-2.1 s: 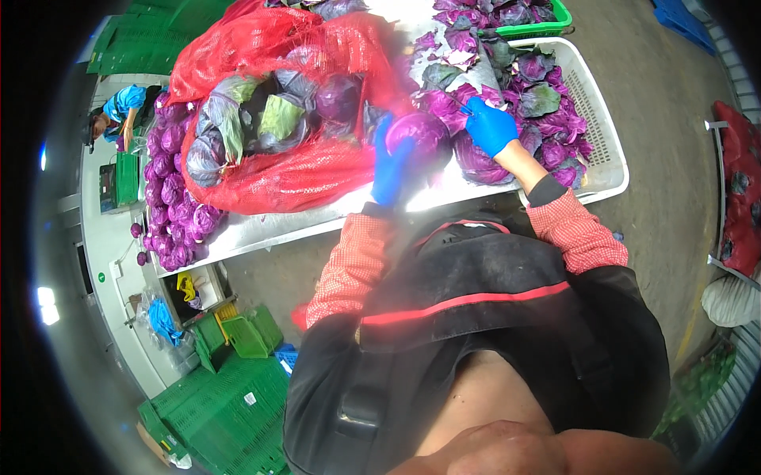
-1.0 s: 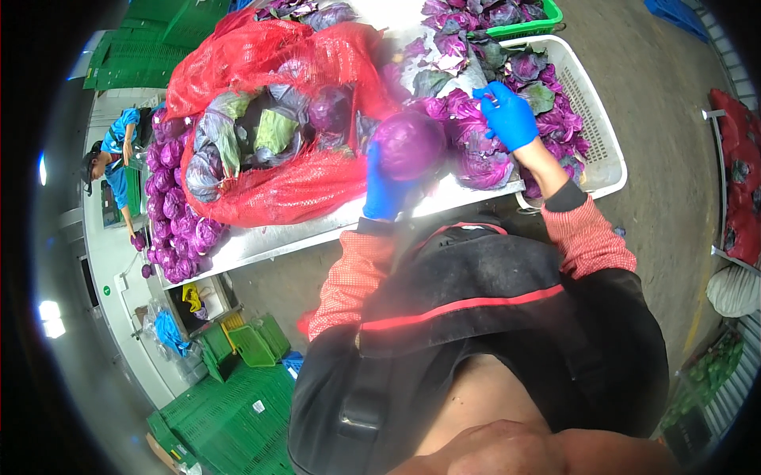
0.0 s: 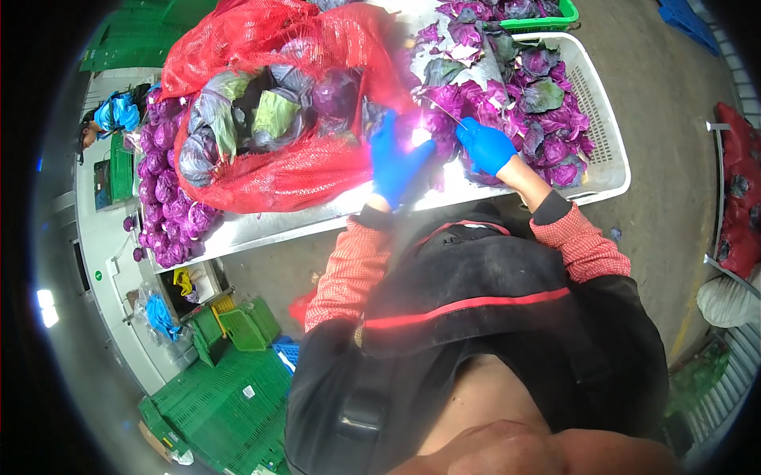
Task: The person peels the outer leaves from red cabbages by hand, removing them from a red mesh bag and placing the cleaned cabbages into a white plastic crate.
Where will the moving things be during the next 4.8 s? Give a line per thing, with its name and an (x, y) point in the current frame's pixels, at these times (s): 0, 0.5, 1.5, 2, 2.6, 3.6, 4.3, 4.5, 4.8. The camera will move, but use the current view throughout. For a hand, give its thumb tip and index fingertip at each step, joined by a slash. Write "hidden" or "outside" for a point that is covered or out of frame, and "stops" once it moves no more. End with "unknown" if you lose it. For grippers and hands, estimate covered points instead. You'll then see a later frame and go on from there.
red cabbage: (423, 140) (432, 110) (431, 127) (421, 132) (418, 135) (409, 130) (408, 125) (411, 124) (401, 140)
knife: (446, 112) (448, 108) (437, 86) (434, 87) (472, 109) (428, 103) (437, 109) (442, 103) (465, 89)
left hand: (440, 151)/(400, 110) (450, 114)/(421, 85) (448, 150)/(410, 92) (442, 151)/(399, 105) (431, 148)/(388, 106) (386, 113)/(416, 113) (407, 122)/(389, 104) (406, 122)/(387, 103) (358, 127)/(388, 116)
right hand: (461, 137)/(461, 134) (474, 125)/(473, 122) (437, 106)/(441, 105) (430, 114)/(443, 99) (472, 135)/(473, 127) (416, 142)/(430, 95) (436, 133)/(435, 105) (443, 126)/(444, 112) (464, 118)/(467, 110)

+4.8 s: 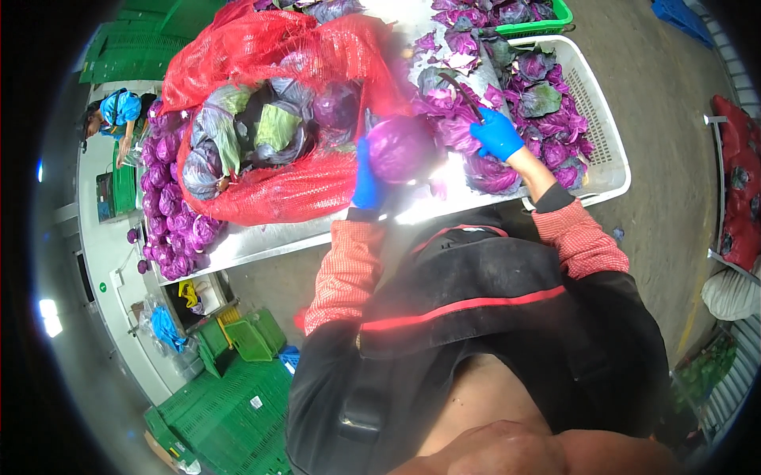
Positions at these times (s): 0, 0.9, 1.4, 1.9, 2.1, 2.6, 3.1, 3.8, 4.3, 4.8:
red cabbage: (402, 150) (378, 147) (406, 152) (412, 147) (411, 137) (435, 164) (430, 157) (444, 153) (410, 130) (403, 157)
knife: (464, 96) (412, 111) (437, 118) (440, 117) (439, 106) (446, 138) (484, 86) (473, 116) (529, 69) (415, 104)
left hand: (359, 139)/(388, 127) (317, 143)/(365, 119) (358, 146)/(402, 127) (364, 138)/(422, 129) (397, 147)/(387, 115) (440, 170)/(413, 136) (402, 160)/(425, 142) (422, 155)/(427, 128) (363, 150)/(411, 115) (353, 159)/(390, 133)
right hand: (463, 126)/(466, 117) (415, 140)/(398, 94) (428, 154)/(424, 103) (434, 152)/(433, 100) (437, 141)/(438, 107) (453, 151)/(451, 137) (496, 121)/(496, 124) (474, 125)/(473, 109) (511, 93)/(508, 81) (427, 133)/(419, 115)

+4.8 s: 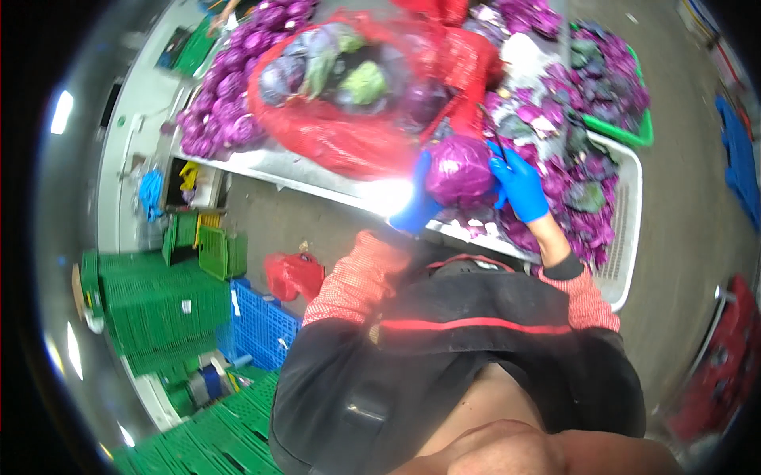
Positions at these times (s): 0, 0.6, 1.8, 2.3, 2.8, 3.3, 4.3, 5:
red cabbage: (460, 171) (256, 118) hidden hidden hidden hidden hidden hidden
red cabbage with dark outer leaves: (421, 104) (421, 104) (429, 98) (459, 147) (482, 160) (498, 163) (480, 177) (477, 179)
knife: (495, 137) (407, 151) hidden (491, 124) (515, 157) (514, 162) (502, 170) (505, 156)
left hand: (423, 147)/(461, 147) (225, 133)/(254, 105) (450, 105)/(425, 73) (430, 130)/(467, 147) (495, 174)/(486, 132) (513, 175)/(498, 139) (479, 178)/(472, 150) (477, 181)/(466, 155)
right hand: (490, 164)/(491, 148) (413, 156)/(411, 148) (546, 165)/(547, 161) (493, 161)/(497, 143) (509, 167)/(511, 157) (519, 180)/(517, 182) (500, 189)/(506, 177) (502, 165)/(511, 158)

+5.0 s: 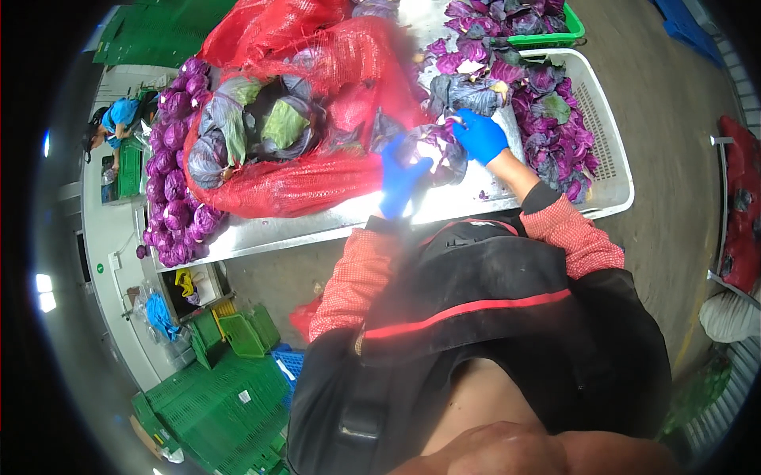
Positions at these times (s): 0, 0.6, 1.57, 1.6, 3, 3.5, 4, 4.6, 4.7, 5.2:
red cabbage with dark outer leaves: (433, 154) (455, 150) (452, 151) (452, 150) (459, 142) (461, 140) stops
knife: (449, 118) (468, 136) (470, 120) (472, 119) (467, 122) (466, 110) (471, 126) (482, 112) (502, 102) (482, 120)
left hand: (433, 158)/(410, 138) (463, 160)/(444, 124) (464, 156)/(429, 120) (464, 157)/(429, 119) (471, 137)/(451, 110) (479, 152)/(451, 108) (472, 141)/(441, 108) (478, 148)/(458, 108) (478, 150)/(457, 106) (471, 153)/(443, 106)
right hand: (451, 128)/(457, 116) (469, 148)/(472, 143) (473, 136)/(475, 142) (476, 138)/(478, 141) (488, 136)/(487, 127) (474, 119)/(480, 111) (492, 141)/(498, 140) (490, 122)/(491, 117) (499, 122)/(501, 119) (489, 138)/(485, 118)

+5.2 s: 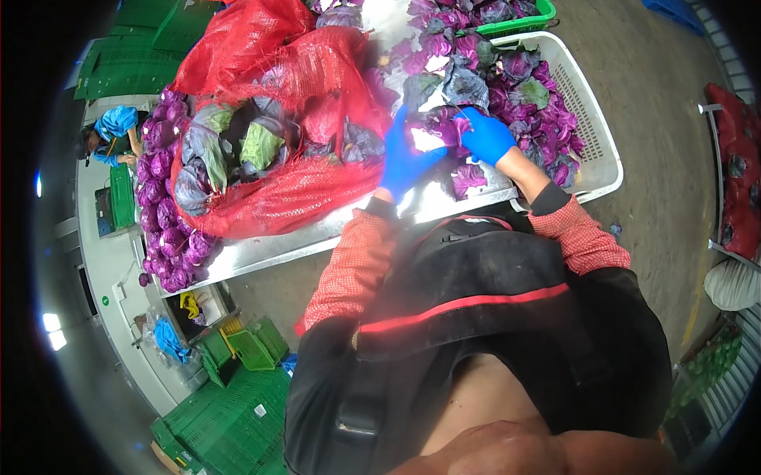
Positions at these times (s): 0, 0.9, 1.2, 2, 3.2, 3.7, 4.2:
red cabbage with dark outer leaves: (432, 137) (445, 137) (433, 133) (455, 127) (443, 148) (442, 154) (442, 161)
knife: (452, 116) (470, 98) (458, 116) (492, 78) (468, 99) (425, 115) (460, 107)
left hand: (444, 153)/(409, 109) (444, 155)/(415, 116) (442, 145)/(405, 121) (468, 135)/(437, 106) (456, 158)/(435, 121) (451, 168)/(430, 121) (447, 180)/(418, 130)
right hand: (461, 135)/(455, 114) (471, 108)/(471, 100) (465, 135)/(464, 133) (496, 113)/(502, 111) (480, 118)/(480, 118) (445, 146)/(449, 117) (449, 117)/(457, 107)

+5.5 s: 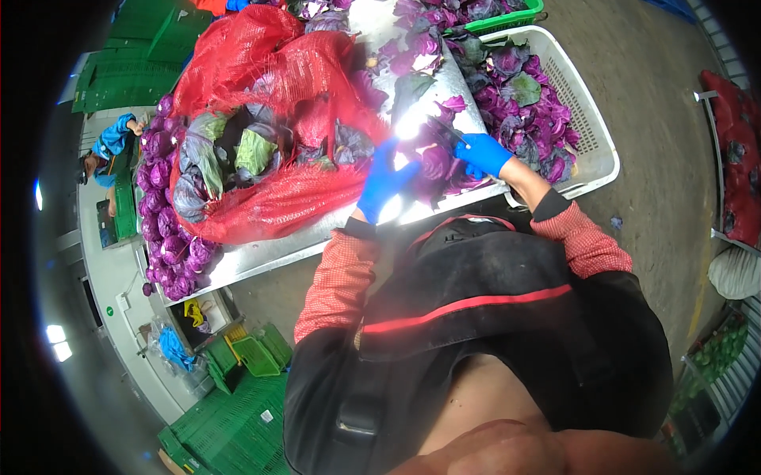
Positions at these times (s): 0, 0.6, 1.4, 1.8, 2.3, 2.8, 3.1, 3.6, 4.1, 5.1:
red cabbage with dark outer leaves: (423, 165) (410, 172) (414, 156) (421, 146) (432, 133) (443, 122) (447, 120) (446, 119) (434, 129) (436, 139)
knife: (448, 131) (453, 126) (466, 111) (462, 116) (456, 122) (452, 108) (461, 98) (461, 102) (466, 79) (442, 96)
left hand: (420, 169)/(403, 135) (425, 174)/(410, 136) (424, 166)/(384, 130) (416, 157)/(406, 146) (450, 147)/(406, 114) (464, 120)/(422, 91) (468, 116)/(423, 89) (464, 115)/(422, 87) (450, 143)/(409, 102) (453, 142)/(414, 103)
right hand: (451, 151)/(455, 153) (449, 134)/(455, 129) (465, 121)/(472, 114) (429, 143)/(430, 111) (464, 126)/(466, 117) (480, 129)/(482, 127) (478, 112)/(478, 109) (483, 115)/(486, 115) (468, 99)/(473, 97) (457, 116)/(467, 106)

